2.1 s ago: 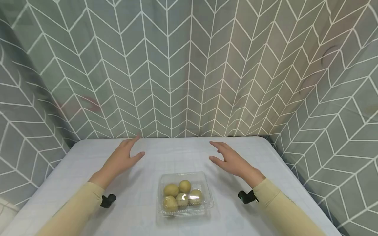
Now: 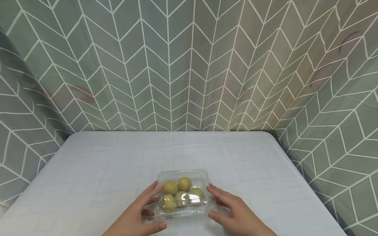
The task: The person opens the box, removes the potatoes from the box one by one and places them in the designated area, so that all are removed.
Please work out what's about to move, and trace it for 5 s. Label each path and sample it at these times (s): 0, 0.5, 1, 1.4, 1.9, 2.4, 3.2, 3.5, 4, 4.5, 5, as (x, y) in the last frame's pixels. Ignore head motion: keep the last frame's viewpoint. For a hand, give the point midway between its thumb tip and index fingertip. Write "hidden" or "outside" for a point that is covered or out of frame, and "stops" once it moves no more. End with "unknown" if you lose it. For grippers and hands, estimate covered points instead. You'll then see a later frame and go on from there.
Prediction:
clear plastic clamshell box: (184, 192) (183, 192) (183, 192) (183, 192) (184, 191) (184, 189) (184, 178) (184, 174) (183, 174) (183, 177) (182, 178)
left hand: (162, 206) (162, 203) (161, 202) (160, 199) (159, 196) (158, 187) (161, 155) (161, 154) (160, 156) (159, 162) (158, 164)
right hand: (207, 203) (206, 202) (206, 202) (207, 201) (208, 197) (209, 187) (207, 153) (206, 150) (202, 156) (200, 162) (200, 163)

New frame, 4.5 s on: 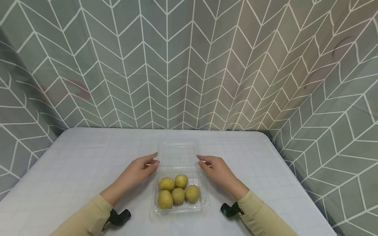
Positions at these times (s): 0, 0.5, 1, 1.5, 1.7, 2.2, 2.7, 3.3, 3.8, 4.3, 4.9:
left hand: (156, 160) (154, 161) (154, 175) (155, 189) stops
right hand: (197, 161) (196, 162) (196, 162) (196, 162) (197, 162) (198, 163) (194, 168) (187, 183) (186, 192) (188, 199) (188, 192)

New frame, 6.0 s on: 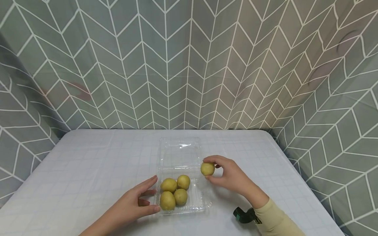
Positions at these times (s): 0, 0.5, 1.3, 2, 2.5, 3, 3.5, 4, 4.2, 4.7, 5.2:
small yellow potato: (207, 168) (215, 163) (225, 157) (232, 156) stops
right hand: (204, 172) (212, 165) (223, 158) (231, 156) (231, 156) (231, 156) (233, 153) (230, 150) (226, 150) (215, 155) (204, 162)

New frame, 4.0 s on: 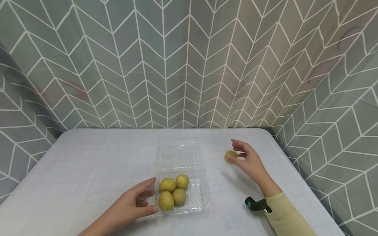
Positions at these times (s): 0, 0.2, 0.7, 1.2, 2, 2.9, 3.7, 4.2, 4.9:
small yellow potato: (182, 182) (182, 182) (182, 182) (182, 182) (182, 182) (182, 182) (182, 184) (185, 179) (198, 167)
right hand: (229, 149) (225, 150) (214, 155) (202, 162) (188, 177) (181, 185) (178, 188) (181, 183) (194, 171)

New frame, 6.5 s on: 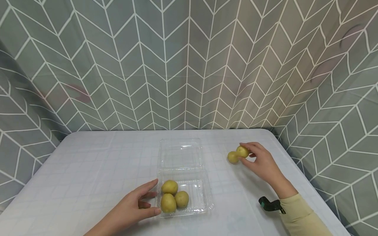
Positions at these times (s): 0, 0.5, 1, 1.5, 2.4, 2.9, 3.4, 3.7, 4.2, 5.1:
small yellow potato: (243, 151) (249, 151) (254, 153) (254, 155) stops
right hand: (240, 153) (247, 152) (252, 154) (254, 155) (255, 156) (254, 157) (256, 154) (257, 150) (255, 148) (241, 151)

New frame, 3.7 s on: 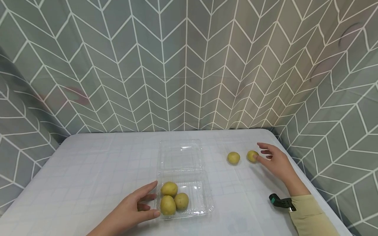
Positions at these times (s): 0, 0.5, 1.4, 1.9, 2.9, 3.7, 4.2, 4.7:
right hand: (257, 150) (255, 148) (240, 152) (226, 156) (206, 171) (185, 187) (181, 192) (179, 200)

